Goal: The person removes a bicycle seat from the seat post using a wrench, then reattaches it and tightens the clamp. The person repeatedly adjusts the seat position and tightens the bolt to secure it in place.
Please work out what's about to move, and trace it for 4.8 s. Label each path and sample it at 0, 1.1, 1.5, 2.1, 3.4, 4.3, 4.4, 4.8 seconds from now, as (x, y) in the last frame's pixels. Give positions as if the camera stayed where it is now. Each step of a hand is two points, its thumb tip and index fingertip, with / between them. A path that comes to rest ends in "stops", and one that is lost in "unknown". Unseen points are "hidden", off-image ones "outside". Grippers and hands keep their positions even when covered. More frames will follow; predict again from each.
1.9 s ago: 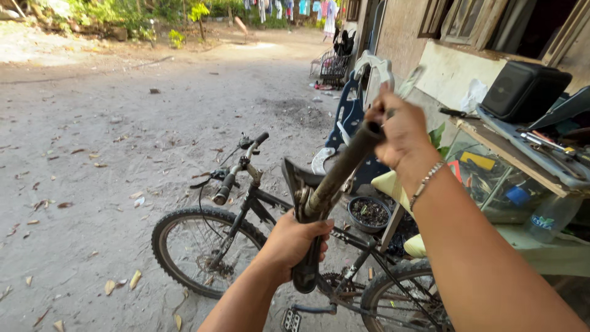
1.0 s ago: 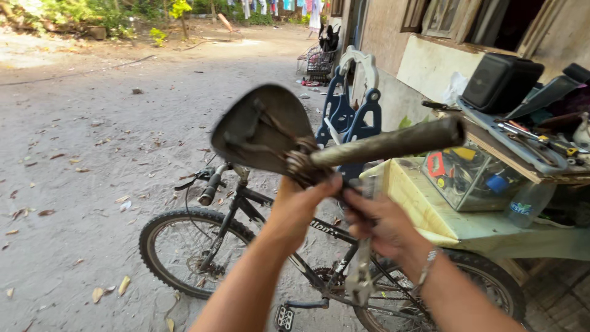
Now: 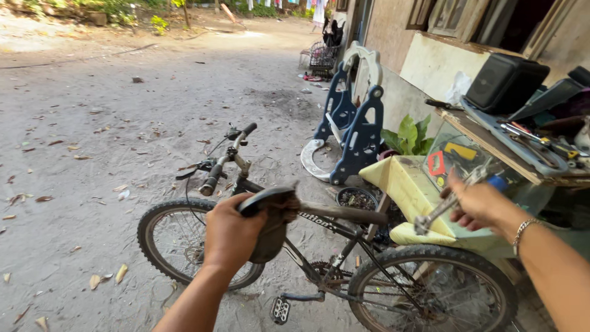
black bicycle saddle with seat post: (275, 217) (268, 166) (262, 162) (267, 155) (283, 151) (251, 143) (251, 141) (255, 136)
silver adjustable wrench: (452, 200) (361, 206) (375, 188) (383, 184) (333, 198) (368, 179) (372, 175) (388, 161)
left hand: (264, 210)/(259, 198) (251, 164)/(242, 147) (244, 162)/(238, 142) (249, 152)/(247, 132) (266, 146)/(257, 129) (226, 139)/(222, 116) (228, 137)/(223, 116) (233, 131)/(229, 112)
right hand: (453, 177)/(445, 204) (380, 220)/(358, 196) (400, 197)/(372, 177) (407, 194)/(379, 175) (335, 207)/(330, 177) (386, 180)/(366, 165) (390, 175)/(371, 161) (407, 164)/(374, 150)

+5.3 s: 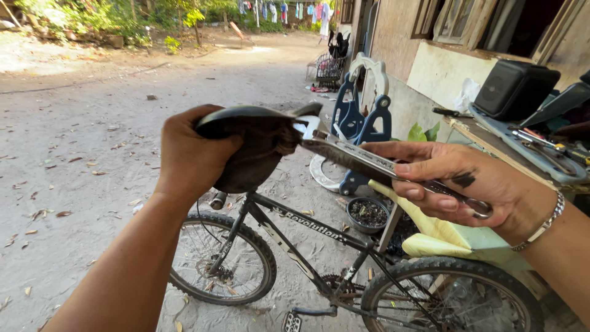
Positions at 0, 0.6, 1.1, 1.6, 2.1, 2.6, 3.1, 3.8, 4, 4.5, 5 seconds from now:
black bicycle saddle with seat post: (258, 143) (256, 145) (285, 141) (294, 149) (335, 145) (359, 131) (368, 127) (393, 142) (384, 136) (356, 131) (372, 130)
silver adjustable wrench: (387, 167) (379, 177) (326, 189) (360, 189) (481, 181) (502, 172) (514, 169) (445, 188) (436, 181) (525, 175) (529, 166)
left hand: (238, 136)/(233, 118) (234, 138)/(228, 121) (269, 138)/(256, 126) (278, 151)/(268, 136) (315, 141)/(309, 127) (341, 124)/(336, 111) (352, 121)/(346, 105) (379, 136)/(363, 124) (370, 135)/(355, 121) (338, 123)/(330, 108) (358, 123)/(351, 107)
right hand: (402, 169)/(368, 153) (391, 177)/(366, 155) (320, 195)/(328, 165) (361, 193)/(352, 169) (497, 179)/(456, 169) (523, 171)/(477, 157) (528, 172)/(487, 152) (449, 187)/(438, 158) (440, 183)/(424, 157) (548, 178)/(499, 158) (553, 163)/(500, 149)

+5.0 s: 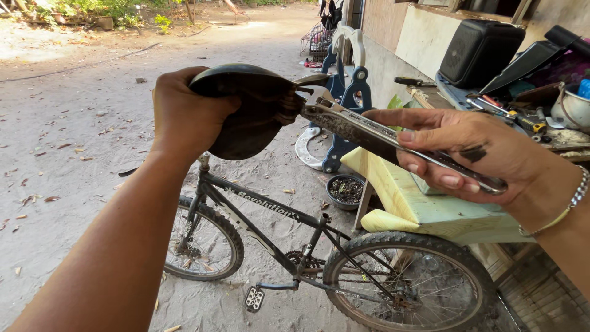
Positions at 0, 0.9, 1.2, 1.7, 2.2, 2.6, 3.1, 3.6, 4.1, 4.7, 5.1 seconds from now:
black bicycle saddle with seat post: (256, 106) (261, 111) (262, 112) (284, 116) (263, 121) (269, 117) (270, 115) (266, 123) (269, 129) (267, 123) (290, 119)
silver adjustable wrench: (392, 137) (387, 139) (391, 145) (321, 165) (369, 161) (400, 141) (401, 141) (397, 146) (400, 154) (389, 166) (338, 166)
left hand: (238, 99)/(229, 83) (243, 103)/(237, 90) (242, 102)/(234, 85) (268, 115)/(251, 105) (243, 115)/(233, 99) (250, 109)/(242, 93) (255, 107)/(246, 91) (250, 116)/(245, 100) (251, 124)/(247, 110) (252, 114)/(245, 98) (274, 117)/(260, 102)
right hand: (406, 133)/(372, 121) (397, 135)/(363, 121) (401, 140)/(367, 125) (312, 165)/(319, 130) (378, 166)/(358, 144) (410, 140)/(384, 126) (409, 141)/(379, 127) (404, 150)/(372, 136) (403, 157)/(372, 139) (399, 166)/(375, 149) (335, 164)/(333, 137)

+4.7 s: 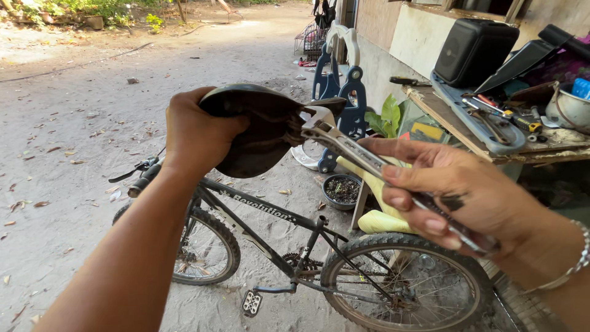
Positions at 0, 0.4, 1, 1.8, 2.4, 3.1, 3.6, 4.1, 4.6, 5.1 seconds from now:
black bicycle saddle with seat post: (261, 127) (284, 123) (251, 126) (263, 119) (262, 123) (259, 122) (274, 129) (252, 122) (260, 118) (259, 119)
silver adjustable wrench: (383, 170) (332, 170) (345, 181) (404, 147) (400, 147) (369, 168) (313, 174) (375, 162) (393, 143) (396, 146)
left hand: (245, 119)/(238, 103) (267, 122)/(253, 107) (235, 123)/(224, 110) (246, 113)/(239, 98) (246, 114)/(239, 98) (241, 115)/(228, 95) (254, 126)/(242, 115) (233, 112)/(222, 97) (244, 109)/(236, 93) (246, 113)/(240, 97)
right hand: (392, 170)/(369, 153) (329, 168)/(326, 141) (347, 177)/(334, 159) (408, 143)/(381, 128) (403, 142)/(375, 130) (366, 164)/(351, 143) (301, 169)/(304, 141) (376, 157)/(360, 141) (399, 141)/(370, 127) (398, 146)/(369, 132)

